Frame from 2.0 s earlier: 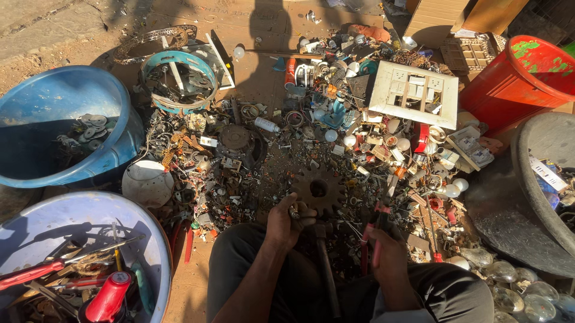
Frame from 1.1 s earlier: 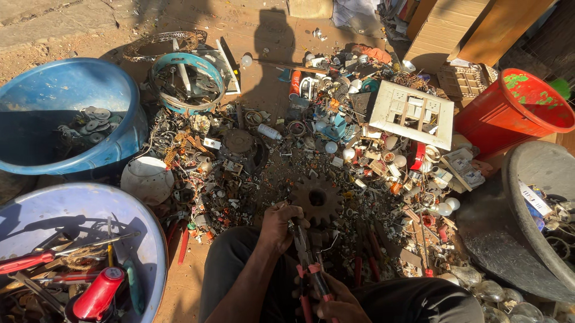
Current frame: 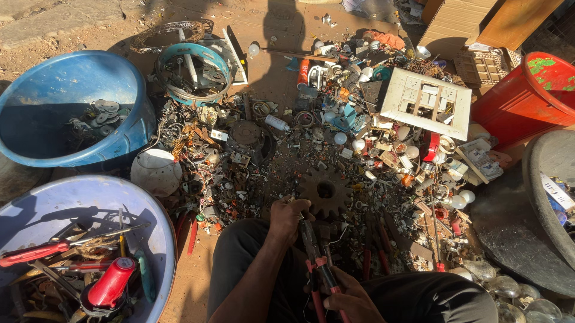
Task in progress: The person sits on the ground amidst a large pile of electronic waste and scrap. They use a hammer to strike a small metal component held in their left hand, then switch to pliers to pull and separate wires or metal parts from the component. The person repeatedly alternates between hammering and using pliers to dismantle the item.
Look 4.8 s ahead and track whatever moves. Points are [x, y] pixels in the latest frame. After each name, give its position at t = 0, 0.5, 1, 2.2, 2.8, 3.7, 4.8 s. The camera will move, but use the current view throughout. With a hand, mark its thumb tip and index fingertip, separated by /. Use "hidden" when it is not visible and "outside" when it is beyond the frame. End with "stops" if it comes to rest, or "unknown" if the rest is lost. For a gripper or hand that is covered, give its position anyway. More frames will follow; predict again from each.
left hand: [307, 201]/[307, 203] [307, 198]/[310, 203] [294, 197]/[306, 204] [295, 199]/[306, 198] [299, 197]/[309, 197] [295, 199]/[306, 197] [297, 203]/[311, 208]
right hand: [330, 299]/[316, 266] [326, 299]/[316, 284] [314, 301]/[315, 276] [321, 303]/[316, 273] [329, 298]/[320, 284] [316, 302]/[311, 279] [316, 293]/[316, 277]

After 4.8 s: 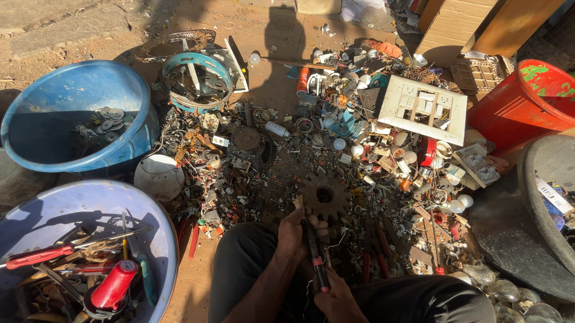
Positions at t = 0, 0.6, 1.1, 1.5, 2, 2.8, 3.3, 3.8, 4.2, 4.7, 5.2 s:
red and black handled pliers: [316, 258] [311, 260] [319, 256] [319, 256] [316, 264] [317, 260] [318, 257] [309, 269] [312, 261] [325, 255] [334, 255]
small cylindrical metal component: [300, 205] [297, 207] [298, 201] [297, 205] [286, 203] [296, 199] [300, 200] [278, 196] [286, 198] [296, 193] [307, 193]
left hand: [296, 205]/[310, 210] [291, 206]/[304, 209] [302, 204]/[303, 209] [300, 210]/[306, 210] [285, 204]/[294, 204] [290, 201]/[306, 203] [298, 203]/[310, 208] [272, 188]/[284, 194] [281, 197]/[297, 202] [293, 194]/[306, 195] [295, 196]/[304, 190]
right hand: [315, 295]/[315, 279] [313, 294]/[311, 268] [321, 290]/[321, 260] [321, 291]/[323, 264] [318, 294]/[320, 273] [321, 296]/[316, 275] [316, 290]/[321, 274] [316, 306]/[311, 290] [319, 296]/[311, 269] [320, 291]/[317, 274] [328, 287]/[325, 273]

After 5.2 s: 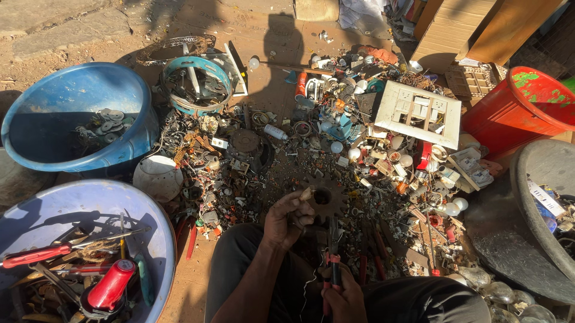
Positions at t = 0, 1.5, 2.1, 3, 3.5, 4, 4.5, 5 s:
red and black handled pliers: [332, 257] hidden [358, 254] stops
small cylindrical metal component: [305, 195] [323, 213] [335, 200] [322, 218] [327, 229] [294, 201] [310, 206] [330, 213]
bunch of small metal pins: hidden hidden [254, 208] [302, 223] [304, 231] [258, 208] [261, 201] [286, 210]
left hand: [294, 198]/[303, 191] [284, 199]/[292, 199] [233, 190]/[241, 195] [308, 205]/[312, 209] [313, 215]/[317, 219] [233, 193]/[246, 190] [226, 192]/[255, 183] [259, 193]/[287, 190]
right hand: [326, 288]/[324, 274] [328, 216]/[332, 205] [334, 206]/[336, 196] [320, 219]/[320, 213] [321, 230]/[322, 224] [287, 202]/[287, 207] [273, 197]/[279, 197] [316, 207]/[314, 202]

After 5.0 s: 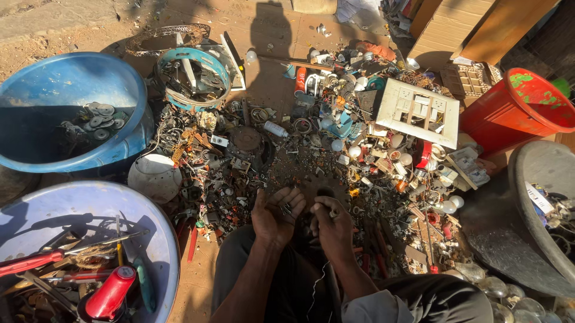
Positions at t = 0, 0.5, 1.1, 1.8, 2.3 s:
small cylindrical metal component: [332, 213] [398, 290] [390, 300] [393, 297] [420, 291]
bunch of small metal pins: [286, 210] [349, 254] [369, 288] [355, 287] [345, 286]
left hand: [258, 193]/[287, 189] [346, 237]/[357, 228] [367, 268]/[379, 262] [363, 277]/[367, 274] [337, 263]/[350, 264]
right hand: [317, 207]/[315, 202] [381, 279]/[376, 272] [378, 289]/[381, 283] [379, 290]/[378, 283] [403, 281]/[402, 279]

